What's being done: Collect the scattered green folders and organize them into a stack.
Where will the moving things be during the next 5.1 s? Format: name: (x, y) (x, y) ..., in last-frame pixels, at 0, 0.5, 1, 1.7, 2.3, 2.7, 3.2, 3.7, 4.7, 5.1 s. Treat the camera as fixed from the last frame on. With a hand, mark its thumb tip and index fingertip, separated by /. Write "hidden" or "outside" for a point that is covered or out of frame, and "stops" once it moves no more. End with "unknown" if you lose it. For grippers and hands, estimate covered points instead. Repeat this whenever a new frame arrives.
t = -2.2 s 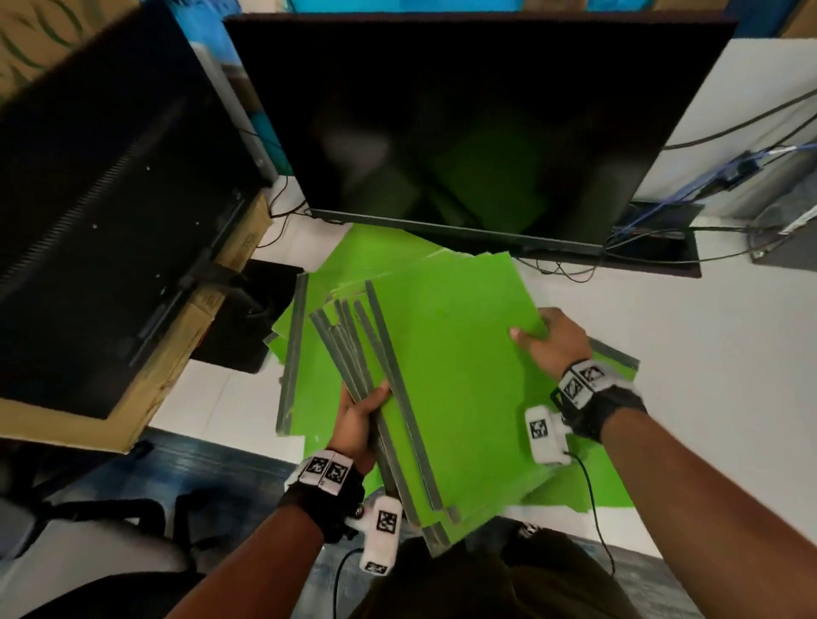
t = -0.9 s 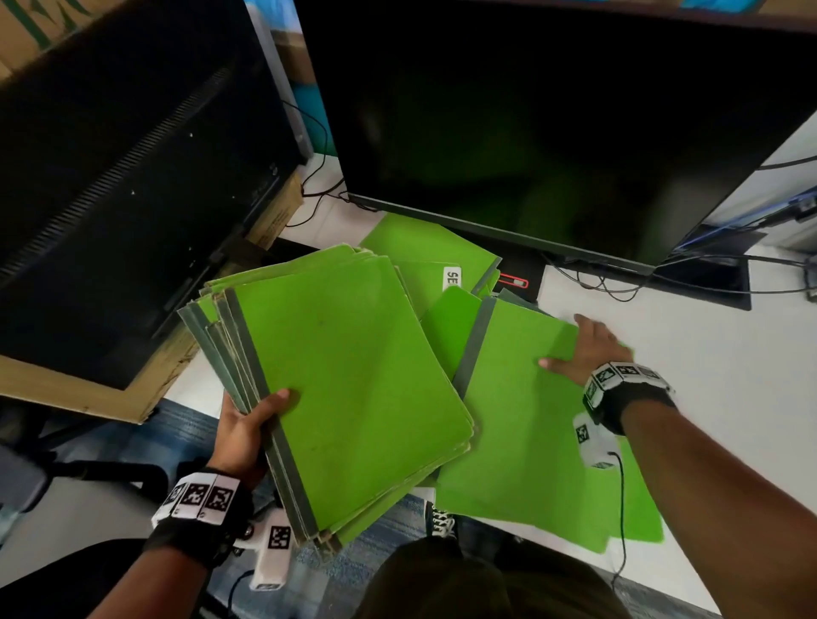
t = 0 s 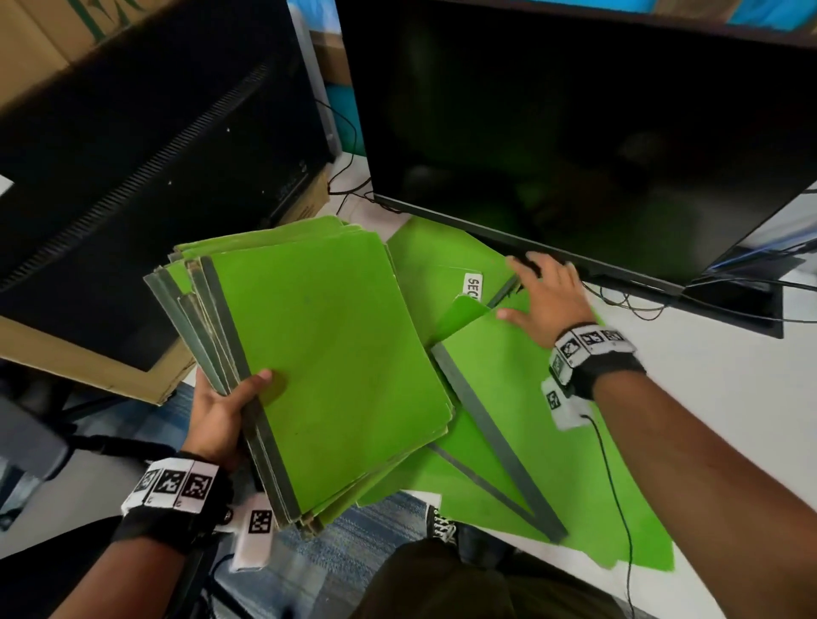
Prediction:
stack of green folders: (317, 364) (304, 380) (318, 373) (354, 365) (363, 350) (374, 353) (423, 399) (436, 412) (445, 406) (447, 396)
plain green folder: (549, 428) (532, 415) (517, 431) (526, 425) (535, 390) (576, 298) (444, 417) hidden hidden hidden
pair of plain green folders: (638, 536) (638, 536) (638, 536) (638, 536) (638, 536) (638, 536) (638, 536) (604, 437) (628, 466) (646, 464)
left hand: (267, 375)/(243, 350) (251, 386)/(230, 355) (263, 379)/(243, 347) (301, 365)/(295, 340) (306, 356)/(297, 342) (339, 354)/(324, 334) (364, 366)/(371, 373) (381, 399)/(370, 378) (387, 388)/(387, 362) (394, 379)/(386, 352)
right hand: (498, 313)/(512, 260) (523, 380)/(548, 326) (509, 390)/(518, 321) (540, 371)/(547, 337) (551, 343)/(556, 312) (640, 281)/(647, 258) (502, 374)/(531, 354) (583, 387)/(600, 349) (624, 434)/(629, 386) (637, 405)/(640, 373)

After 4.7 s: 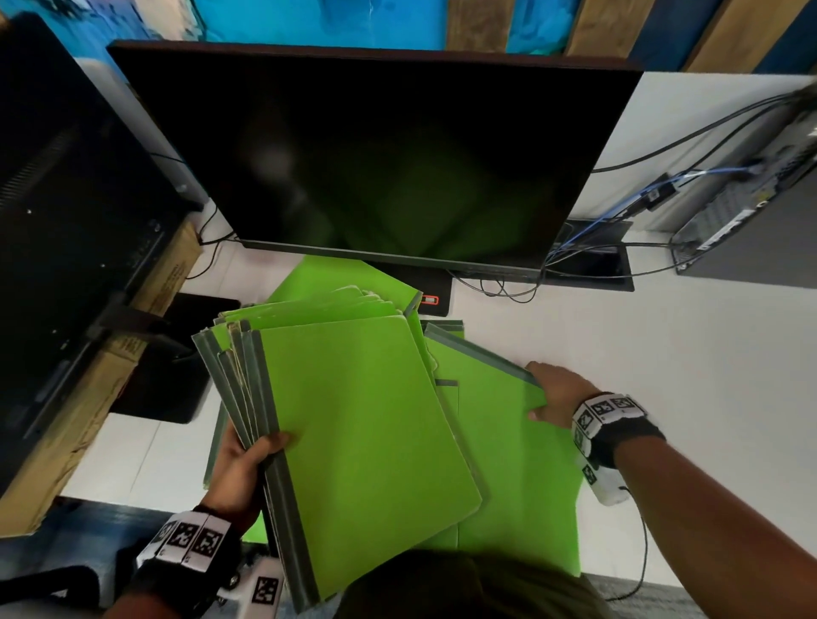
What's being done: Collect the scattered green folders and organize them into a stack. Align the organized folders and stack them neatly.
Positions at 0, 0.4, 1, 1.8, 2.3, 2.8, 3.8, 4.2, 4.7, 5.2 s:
stack of green folders: (351, 440) (356, 427) (364, 402) (368, 445) (397, 448) (395, 450) (499, 444) (572, 439) (551, 427) (549, 422)
pair of plain green folders: (511, 453) (522, 449) (654, 441) (397, 456) (375, 479) hidden hidden hidden hidden hidden
green folder with black SECURITY label along its edge: (220, 440) (220, 440) (220, 440) (220, 440) (220, 440) (220, 440) (220, 440) (220, 440) (323, 393) (335, 396)
left hand: (287, 440)/(280, 414) (295, 427)/(284, 400) (317, 403)/(304, 376) (332, 455)/(302, 408) (337, 451)/(318, 401) (339, 427)/(309, 403) (441, 408)/(420, 382) (343, 379)/(326, 364) (290, 406)/(228, 412) (273, 357)/(256, 356)
right hand: (527, 413)/(524, 366) (530, 383)/(529, 352) (480, 313)/(463, 301) (455, 371)/(508, 364) (450, 402)/(487, 390) (465, 406)/(476, 393) (554, 427)/(551, 413) (623, 429)/(624, 421) (606, 413)/(616, 425) (604, 412)/(620, 425)

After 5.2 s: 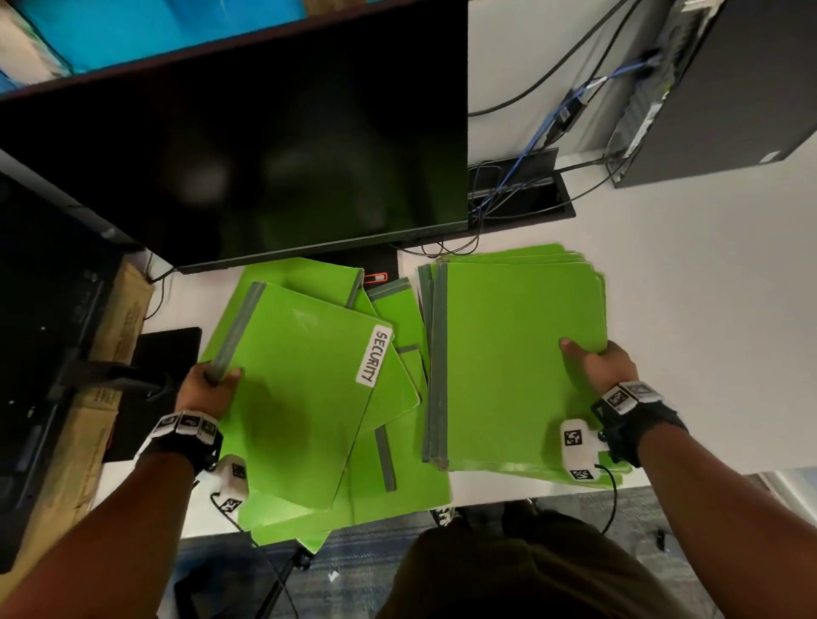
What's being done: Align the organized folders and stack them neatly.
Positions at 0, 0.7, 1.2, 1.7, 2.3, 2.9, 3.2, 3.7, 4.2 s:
stack of green folders: (517, 364) (517, 368) (533, 366) (536, 368) (533, 366) (535, 367) (537, 368) (555, 367) (516, 372)
green folder with black SECURITY label along its edge: (300, 393) (311, 410) (409, 390) (413, 405) (413, 405) (413, 405) (476, 387) (497, 355) hidden
green folder with black SECURITY label across its top: (313, 294) (313, 294) (313, 294) (275, 344) (313, 327) (414, 403) (424, 400) (457, 356) (517, 375)
left hand: (240, 372)/(224, 375) (236, 371)/(238, 364) (345, 361)/(339, 374) (331, 372)/(311, 333) (260, 335)/(260, 316) (354, 359)/(336, 357) (373, 344)/(355, 346) (409, 331)/(398, 303) (453, 342)/(428, 315)

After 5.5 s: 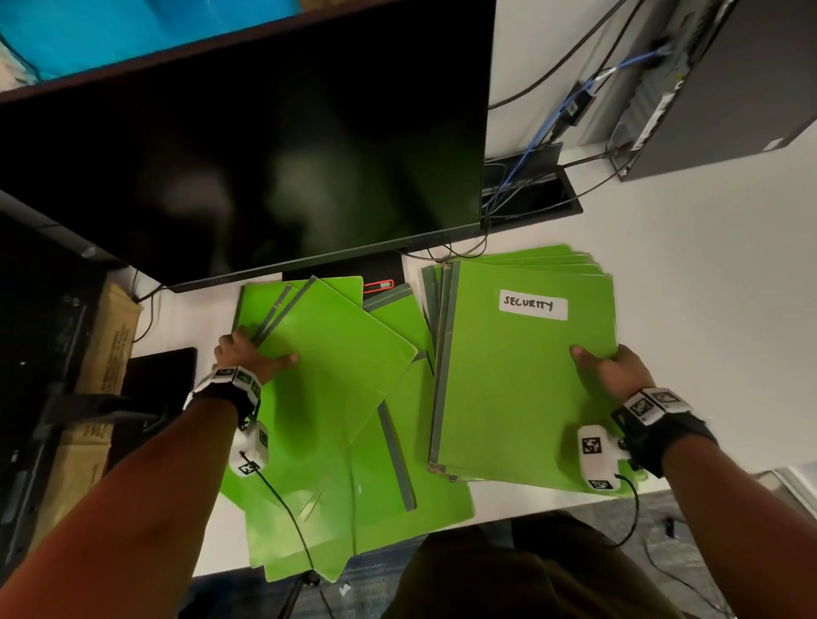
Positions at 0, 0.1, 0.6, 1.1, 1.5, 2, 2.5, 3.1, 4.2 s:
stack of green folders: (523, 370) (521, 371) (517, 370) (522, 377) (534, 386) (522, 373) (519, 374) (519, 373) (526, 372)
pair of plain green folders: (319, 389) (325, 392) (334, 396) (483, 202) (591, 341) (576, 378) hidden hidden hidden
green folder with red SECURITY label: (338, 491) (338, 491) (338, 491) (338, 491) (338, 491) (338, 491) (343, 449) (374, 441) (311, 396)
left hand: (297, 359)/(237, 331) (302, 360)/(247, 335) (276, 342)/(274, 319) (295, 196)/(281, 159) (445, 307)/(434, 287) (463, 345)/(429, 303) (397, 370)/(338, 347) (396, 355)/(379, 299) (279, 304)/(304, 274)
right hand: (573, 346)/(591, 354) (573, 346)/(591, 353) (573, 345)/(588, 351) (573, 347)/(591, 351) (577, 347)/(586, 353) (601, 331)/(605, 347) (568, 349)/(580, 349) stops

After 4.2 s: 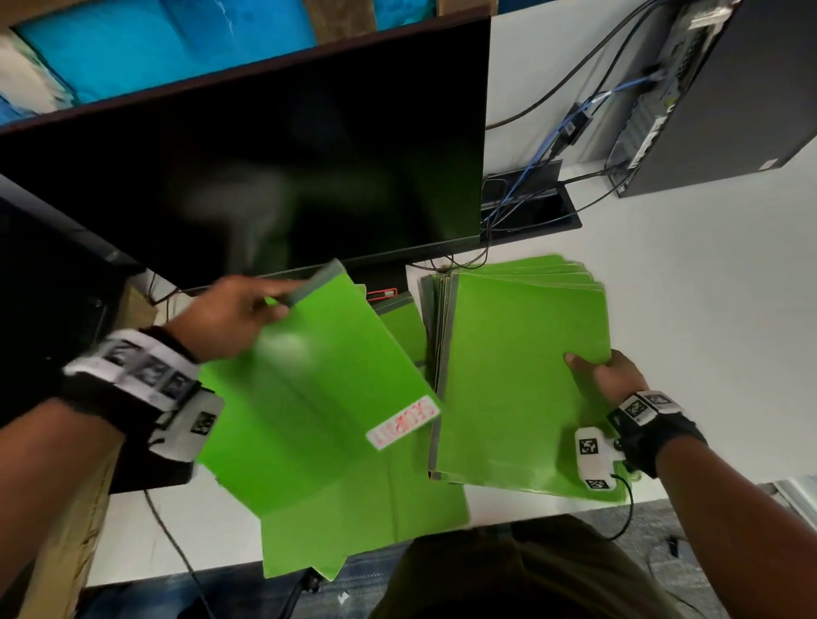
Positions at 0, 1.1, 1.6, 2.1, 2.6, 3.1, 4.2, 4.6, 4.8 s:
stack of green folders: (523, 380) (520, 380) (520, 381) (545, 382) (514, 380) stops
green folder with red SECURITY label: (313, 389) (344, 451) (315, 376) (469, 362) (542, 373) hidden hidden hidden hidden
plain green folder: (305, 351) (305, 351) (305, 351) (305, 351) (305, 351) (297, 363) (322, 383) (331, 399) (326, 392)
plain green folder: (396, 491) (396, 491) (396, 491) (396, 491) (396, 491) (396, 491) (401, 325) stops
left hand: (287, 309)/(311, 280) (382, 394)/(368, 375) (279, 303)/(273, 314) (401, 285)/(385, 303) (445, 326)/(422, 300) (332, 350)/(311, 331) (337, 339)/(318, 322) (349, 352)/(333, 321) (340, 351)/(321, 334)
right hand: (567, 354)/(582, 359) (567, 355)/(582, 359) (566, 353)/(584, 358) (565, 352)/(581, 358) (578, 330)/(585, 352) (565, 353)/(575, 358) stops

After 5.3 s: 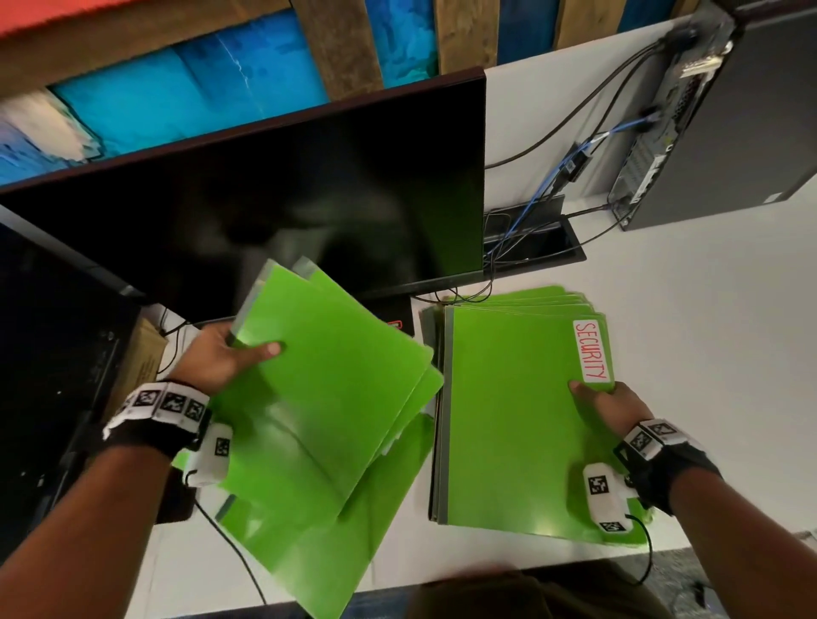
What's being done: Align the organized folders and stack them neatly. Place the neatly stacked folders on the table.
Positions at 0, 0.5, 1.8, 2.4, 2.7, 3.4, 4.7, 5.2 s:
stack of green folders: (523, 415) (560, 428) (523, 418) (526, 419) (542, 421) (540, 436) (660, 344) (670, 352)
plain green folder: (313, 389) (466, 415) hidden hidden hidden hidden hidden hidden
plain green folder: (383, 376) (513, 386) hidden hidden hidden hidden hidden hidden
green folder with DOCUMENT label: (332, 530) (332, 530) (329, 486) (317, 484) (417, 458) (564, 444) hidden hidden
left hand: (277, 352)/(279, 343) (420, 361)/(412, 340) (354, 416)/(301, 408) (288, 400)/(285, 400) (385, 367)/(374, 369) (497, 356)/(464, 368) (571, 368)/(549, 280) (571, 365)/(559, 330)
right hand: (568, 384)/(584, 388) (567, 385)/(583, 390) (581, 368)/(601, 394) (581, 370)/(613, 389) (581, 371)/(613, 389) (588, 436)/(608, 399) (783, 360)/(796, 285) (796, 364)/(800, 304)

